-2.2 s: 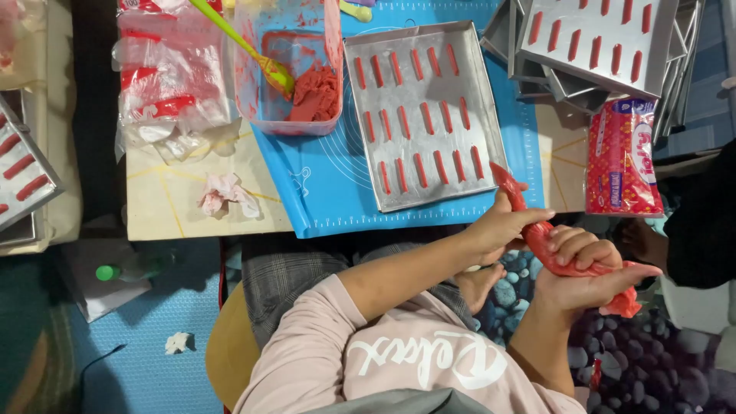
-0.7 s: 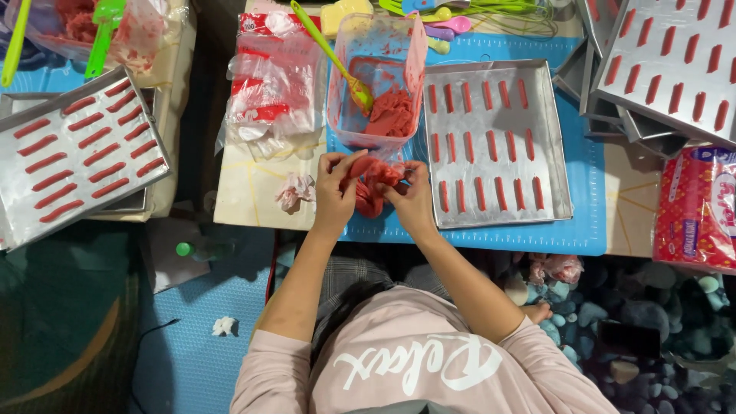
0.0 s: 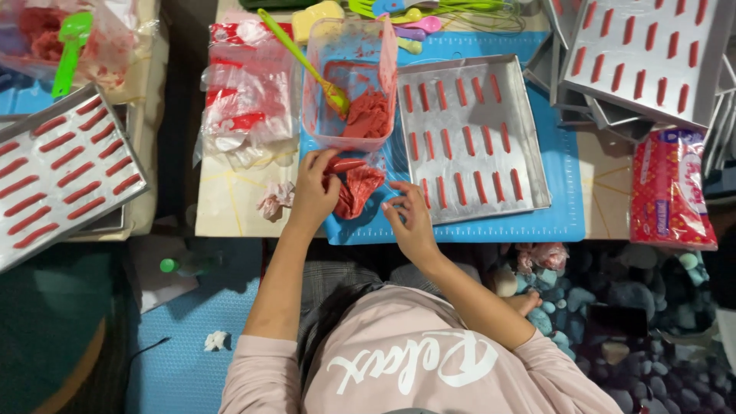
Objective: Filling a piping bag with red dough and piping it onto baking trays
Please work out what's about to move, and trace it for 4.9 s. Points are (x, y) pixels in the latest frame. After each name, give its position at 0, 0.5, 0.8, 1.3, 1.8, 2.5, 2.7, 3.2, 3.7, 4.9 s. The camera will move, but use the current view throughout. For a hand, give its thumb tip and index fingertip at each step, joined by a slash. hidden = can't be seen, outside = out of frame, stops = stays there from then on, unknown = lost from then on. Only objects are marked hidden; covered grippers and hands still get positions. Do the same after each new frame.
piping bag of red dough: (352, 187) (351, 189) (355, 189) (355, 189) (374, 185) (362, 197) (365, 205) (364, 205) (353, 188) (349, 189)
lime green spatula: (307, 64) (307, 64) (307, 64) (307, 64) (307, 64) (307, 64) (307, 64) (307, 64) (307, 64) (327, 74)
left hand: (332, 179)/(341, 153) (327, 184)/(328, 158) (310, 197)/(312, 182) (306, 180)/(307, 164) (368, 169)/(359, 166) (334, 178)/(350, 160) (354, 179)/(365, 168) (339, 167)/(354, 160) (336, 169)/(346, 159) (326, 64)/(322, 61)
right hand: (385, 204)/(390, 185) (502, 203)/(496, 205) (593, 204)/(602, 185) (597, 195)/(588, 203) (599, 201)/(600, 195) (595, 196)/(591, 189) (593, 195)/(590, 189) (373, 252)/(358, 236) (368, 215)/(362, 191) (386, 46)/(405, 51)

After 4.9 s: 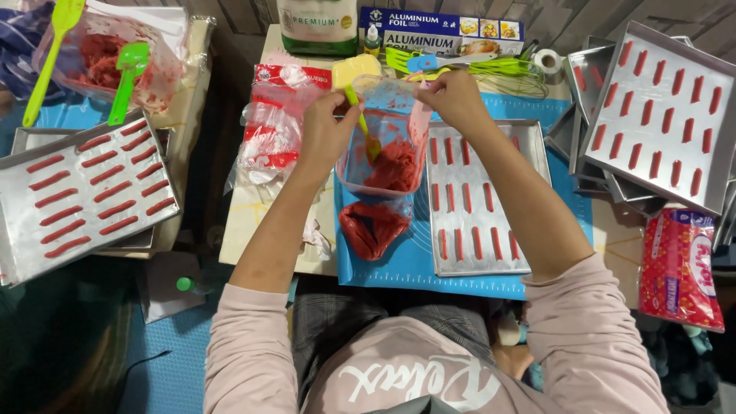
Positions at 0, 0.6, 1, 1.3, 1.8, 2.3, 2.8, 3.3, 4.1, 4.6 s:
lime green spatula: (361, 121) (340, 118) (349, 116) (354, 114) (356, 100) (358, 98) (358, 96) (361, 96) stops
pink dough scraper: (420, 118) (417, 135) (394, 139) (391, 145) (383, 138) (393, 117) (384, 138) (378, 143) (395, 124) (388, 135)
left hand: (359, 109)/(356, 106) (327, 95)/(328, 89) (338, 93)/(339, 87) (345, 99)/(349, 92) (352, 82)/(353, 78) (356, 79)/(359, 73) (357, 79)/(361, 74) (360, 78)/(363, 73) stops
right hand: (416, 94)/(433, 99) (429, 131)/(421, 123) (419, 142)/(412, 138) (413, 148)/(406, 143) (400, 137)/(389, 133) (415, 119)/(411, 114) (405, 136)/(401, 132) (400, 145)/(391, 138) (418, 127)/(413, 119) (408, 136)/(404, 130)

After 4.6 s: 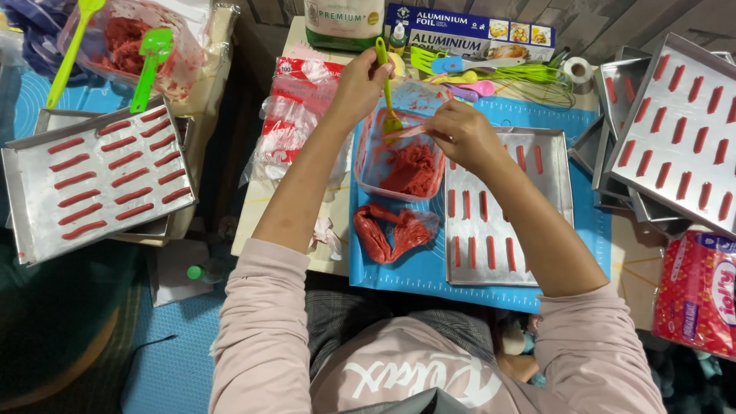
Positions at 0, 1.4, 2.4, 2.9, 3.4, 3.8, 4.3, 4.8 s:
lime green spatula: (388, 92) (397, 98) (398, 87) stops
pink dough scraper: (408, 131) (402, 141) (419, 104) (403, 117) (417, 109) (406, 123) (408, 130) (406, 121)
left hand: (388, 67)/(389, 69) (404, 77)/(396, 76) (396, 68)/(403, 63) (404, 67)/(401, 64) (397, 75)/(403, 65) stops
right hand: (428, 134)/(425, 127) (425, 137)/(419, 135) (443, 103)/(437, 99) (426, 120)/(420, 114) (446, 111)/(442, 106) (432, 128)/(427, 120) stops

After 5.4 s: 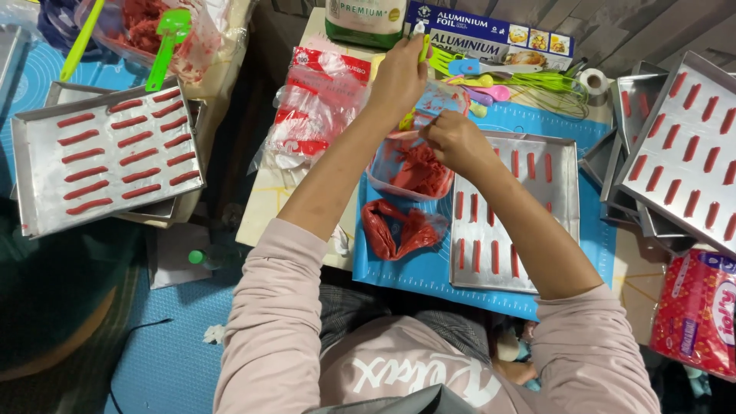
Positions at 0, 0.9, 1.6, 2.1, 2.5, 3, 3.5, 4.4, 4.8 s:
lime green spatula: (419, 83) (394, 89) (397, 86) (393, 70) (399, 80) (402, 82) (407, 88) stops
pink dough scraper: (406, 135) (427, 122) (419, 148) (401, 138) (430, 122) (432, 138) (422, 149) (436, 119) (432, 147)
left hand: (420, 67)/(426, 54) (377, 19)/(391, 46) (372, 17)/(388, 41) (367, 7)/(384, 29) (375, 10)/(398, 28) (376, 8)/(397, 31) (389, 11)/(407, 38) (391, 6)/(409, 38) (380, 4)/(400, 35)
right hand: (432, 139)/(424, 135) (457, 126)/(452, 119) (445, 153)/(441, 147) (432, 148)/(422, 143) (460, 130)/(453, 124) (464, 142)/(457, 135) (451, 152)/(443, 143) (472, 123)/(467, 114) (468, 153)/(459, 143)

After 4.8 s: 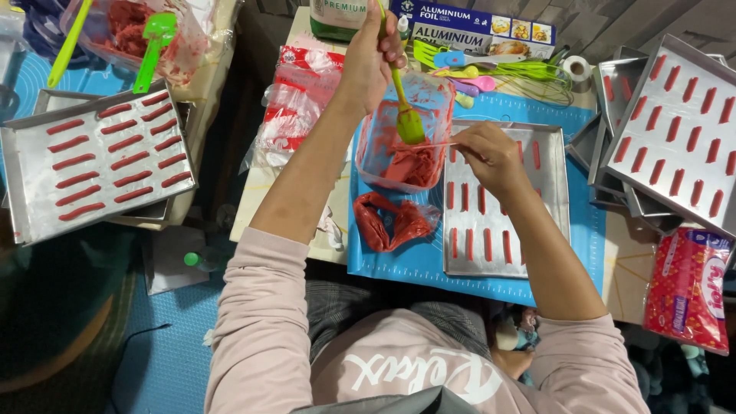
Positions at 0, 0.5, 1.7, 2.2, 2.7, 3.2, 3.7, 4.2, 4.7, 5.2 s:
lime green spatula: (399, 87) (396, 82) (409, 81) (415, 79) (396, 81) (390, 83) (403, 92) (386, 88) (389, 78) (368, 67)
pink dough scraper: (424, 145) (427, 150) (425, 149) (429, 134) (441, 136) (431, 159) (434, 131) (461, 131) (431, 133) (437, 131)
left hand: (367, 4)/(389, 34) outside/(380, 26) (394, 3)/(408, 25) (403, 4)/(420, 30) outside/(388, 22) outside/(376, 22) outside/(380, 48) outside/(354, 48) outside/(356, 47) outside/(329, 43)
right hand: (460, 150)/(451, 141) (465, 154)/(455, 143) (460, 154)/(454, 146) (468, 139)/(461, 130) (488, 142)/(478, 131) (470, 161)/(465, 151) (486, 129)/(476, 115) (497, 129)/(494, 121) (448, 151)/(441, 142) (459, 133)/(459, 129)

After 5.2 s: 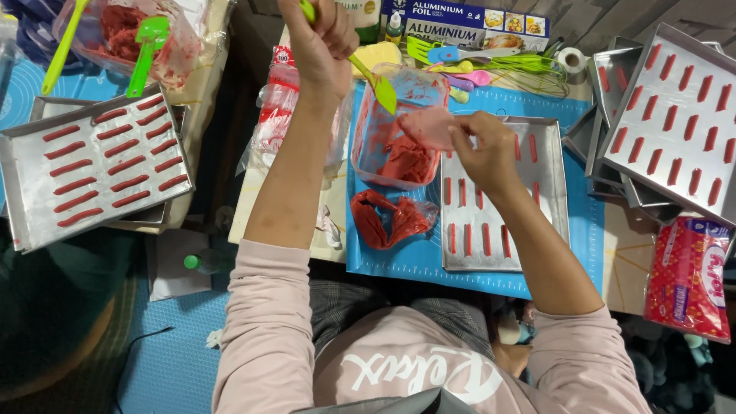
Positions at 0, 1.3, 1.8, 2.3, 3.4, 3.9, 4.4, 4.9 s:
lime green spatula: (359, 66) (375, 109) (365, 122) (360, 106) (381, 116) stops
metal baking tray with piped red strips: (501, 194) (501, 194) (504, 189) (514, 205) (720, 119) (719, 130) (707, 122) (707, 122)
left hand: outside/(319, 43) (340, 79)/(351, 90) (358, 102)/(351, 92) (347, 82)/(347, 73) (365, 192)/(361, 177) (558, 218)/(564, 213) (618, 211)/(618, 212) (632, 214)/(630, 211)
right hand: (454, 129)/(453, 125) (611, 207)/(614, 206) (571, 233)/(572, 233) (594, 244)/(592, 233) outside outside outside outside

